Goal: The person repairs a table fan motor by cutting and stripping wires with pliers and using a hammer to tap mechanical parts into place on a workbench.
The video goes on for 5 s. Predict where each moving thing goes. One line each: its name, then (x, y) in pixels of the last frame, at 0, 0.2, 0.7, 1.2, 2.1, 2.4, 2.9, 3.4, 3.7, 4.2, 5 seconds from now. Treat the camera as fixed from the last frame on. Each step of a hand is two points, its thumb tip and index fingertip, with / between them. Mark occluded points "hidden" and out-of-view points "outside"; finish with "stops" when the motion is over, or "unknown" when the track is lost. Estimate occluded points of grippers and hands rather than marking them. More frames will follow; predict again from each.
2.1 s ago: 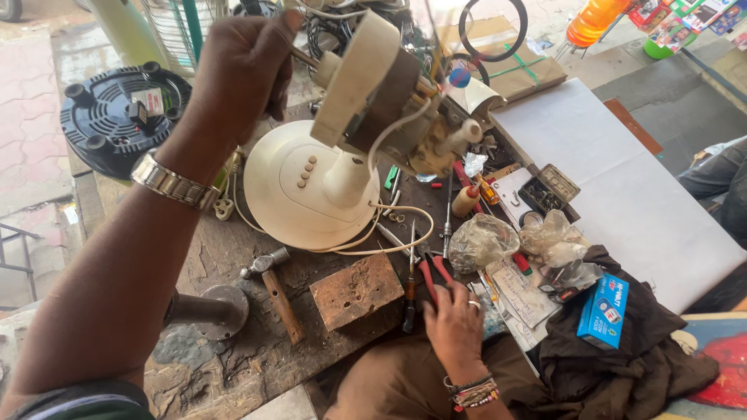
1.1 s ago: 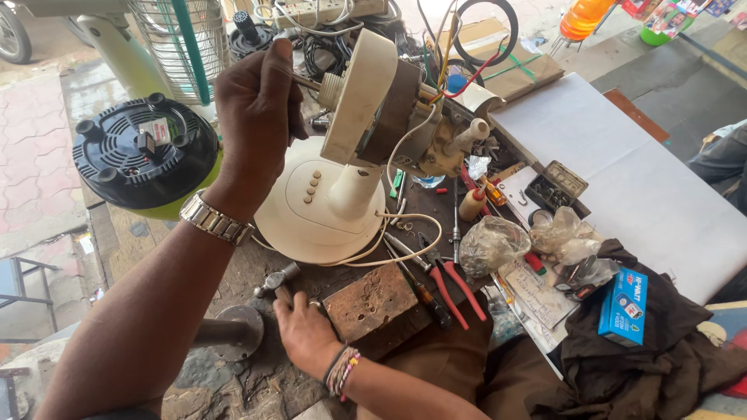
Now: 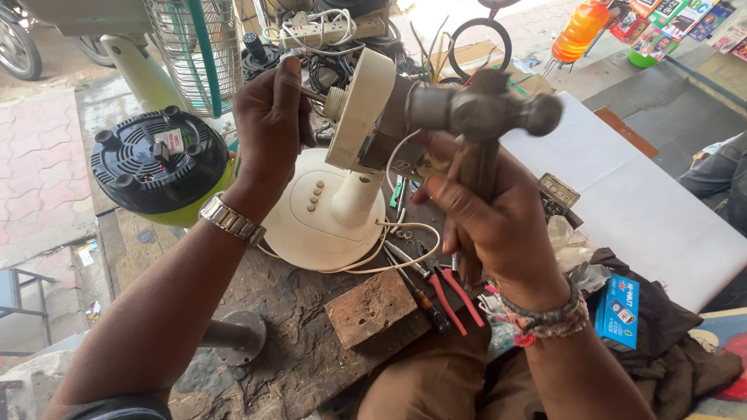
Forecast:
cream fan motor with wires: (379, 117) (384, 115) (400, 103) (400, 102) (391, 106) (398, 110) (398, 122) (419, 149) (403, 126) (414, 105) (413, 100)
wooden-handled ball-peen hammer: (479, 157) (487, 125) (535, 85) (533, 88) (442, 180) (418, 261) (408, 243) (390, 259) (390, 277) (397, 268) (393, 288)
left hand: (291, 63)/(303, 107) (293, 62)/(305, 106) (305, 68)/(312, 111) (305, 68)/(312, 110) (299, 72)/(307, 109) (312, 84)/(309, 110) (305, 71)/(302, 121) (334, 83)/(335, 115) (312, 73)/(318, 105) (323, 80)/(320, 113) (321, 77)/(322, 121)
right hand: (446, 183)/(443, 180) (451, 160)/(438, 140) (510, 85)/(495, 78) (510, 36)/(498, 37) (424, 211)/(430, 192) (404, 272)/(408, 272) (418, 277)/(418, 236) (408, 288)/(394, 247) (399, 299)/(389, 266) (413, 286)/(404, 266) (405, 302)/(407, 287)

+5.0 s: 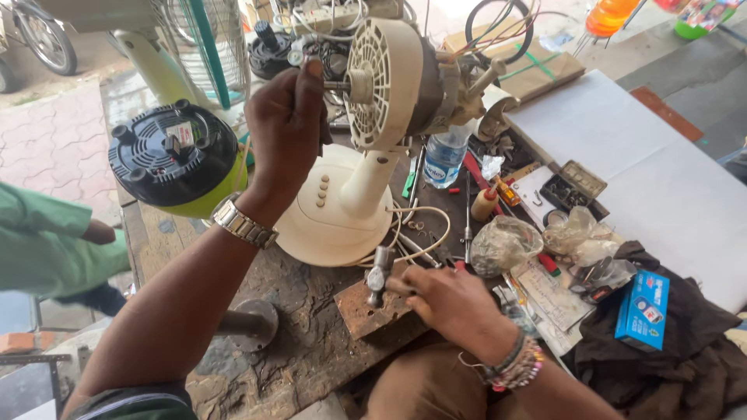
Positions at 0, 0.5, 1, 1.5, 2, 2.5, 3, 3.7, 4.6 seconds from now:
cream fan motor with wires: (414, 87) (415, 101) (406, 111) (401, 114) (402, 114) (393, 127) (392, 126) (378, 126) (375, 121)
wooden-handled ball-peen hammer: (397, 285) (412, 291) (412, 291) (412, 291) (412, 291) (412, 291) (403, 290) (535, 124) (527, 131)
left hand: (316, 67)/(320, 113) (319, 65)/(317, 97) (315, 89)/(311, 96) (302, 77)/(293, 113) (305, 75)/(293, 116) (310, 65)/(310, 92) (318, 57)/(329, 70) (352, 38)/(367, 54) (316, 43)/(333, 59)
right hand: (413, 298)/(415, 283) (458, 199)/(476, 166) (458, 136)/(451, 114) (455, 140)/(450, 120) (458, 139)/(453, 121) (443, 178)/(461, 138) (412, 311)/(416, 282) (536, 148)/(529, 125) (515, 165)/(517, 139)

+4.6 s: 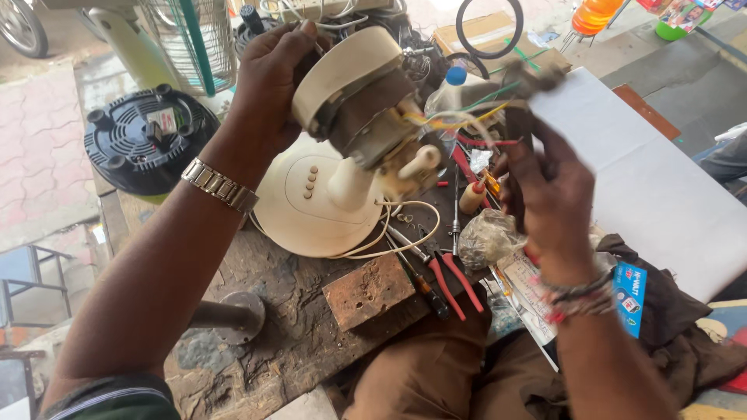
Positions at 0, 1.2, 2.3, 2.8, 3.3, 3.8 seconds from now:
cream fan motor with wires: (368, 111) (344, 135) (336, 138) (343, 131) (353, 125) (367, 121)
wooden-handled ball-peen hammer: (519, 123) (456, 213) (433, 225) (436, 188) (450, 172) (468, 232)
left hand: (308, 29)/(325, 46) (335, 27)/(342, 59) (324, 24)/(334, 55) (319, 18)/(331, 53) (305, 21)/(321, 53) (297, 31)/(316, 49)
right hand: (507, 157)/(510, 131) (455, 231)/(449, 206) (433, 255)/(436, 214) (441, 202)/(435, 174) (447, 187)/(440, 168) (462, 250)/(467, 228)

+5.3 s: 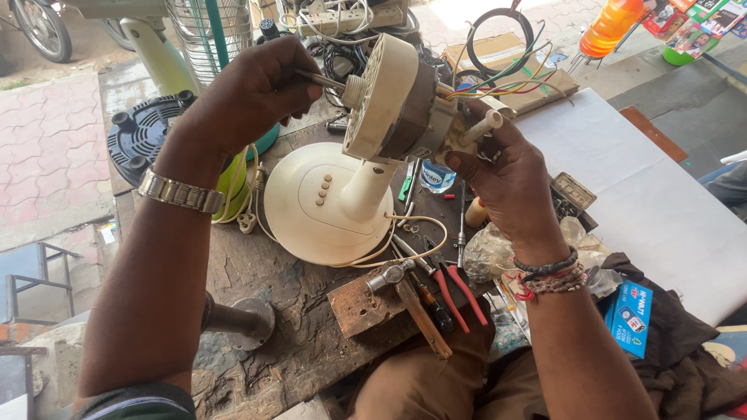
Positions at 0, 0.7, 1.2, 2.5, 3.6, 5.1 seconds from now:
wooden-handled ball-peen hammer: (413, 303) (413, 303) (413, 303) (273, 221) (251, 117) (362, 312)
left hand: (323, 83)/(315, 92) (317, 76)/(309, 91) (327, 91)/(309, 77) (302, 245)/(288, 228) (259, 148)/(212, 112) (302, 90)/(301, 103)
right hand: (450, 161)/(465, 108) (453, 156)/(463, 103) (455, 153)/(462, 100) (448, 150)/(455, 98) (461, 149)/(466, 114) (446, 156)/(447, 106)

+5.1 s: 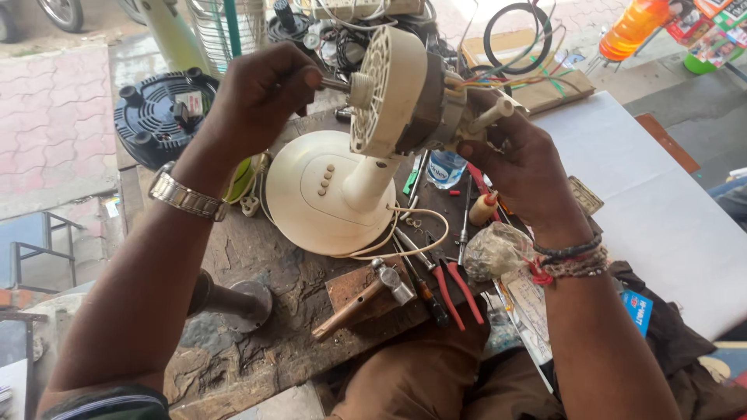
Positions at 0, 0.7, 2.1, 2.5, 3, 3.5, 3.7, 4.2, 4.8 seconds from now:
left hand: (315, 75)/(313, 88) (309, 67)/(304, 98) (396, 154)/(397, 78) (384, 148)/(374, 70) (375, 148)/(363, 73) (416, 237)/(390, 238) (422, 239)/(398, 239) (413, 242)/(389, 239) (428, 221)/(410, 117)
right hand: (459, 151)/(463, 99) (458, 151)/(461, 98) (456, 152)/(474, 99) (463, 208)/(484, 196) (444, 240)/(475, 212) (432, 156)/(471, 127) (432, 151)/(470, 122) (438, 154)/(478, 102) (498, 191)/(514, 175)

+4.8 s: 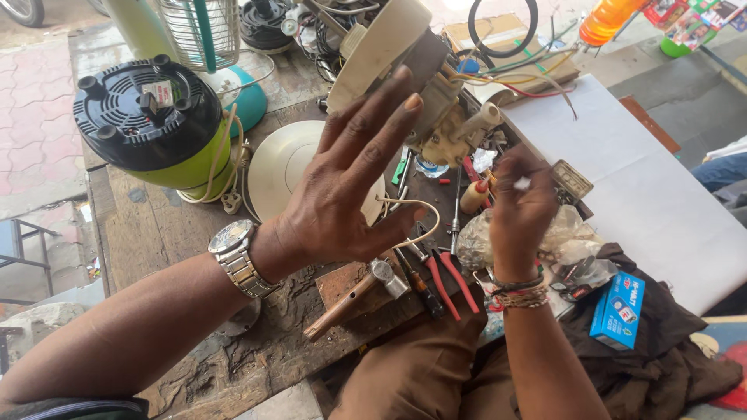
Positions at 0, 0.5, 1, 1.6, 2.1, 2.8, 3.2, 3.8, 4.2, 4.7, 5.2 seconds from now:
cream fan motor with wires: (411, 72) (410, 74) (412, 75) (407, 84) (402, 85) (411, 87) (411, 83) (410, 80) stops
left hand: (422, 209)/(401, 98) (383, 176)/(423, 116) (383, 184)/(416, 113) (381, 190)/(404, 113) (393, 202)/(433, 140) (406, 194)/(415, 146) (397, 206)/(432, 146) (399, 189)/(417, 145) (400, 190)/(417, 142) (403, 194)/(419, 143) (407, 191)/(421, 141)
right hand: (489, 176)/(504, 159) (452, 231)/(455, 232) (454, 231)/(456, 230) (454, 231)/(455, 232) (440, 227)/(443, 225) (414, 163)/(407, 146) (422, 170)/(414, 139) (403, 165)/(403, 147) (405, 162)/(402, 142) (400, 165)/(413, 149) (402, 164)/(419, 147)

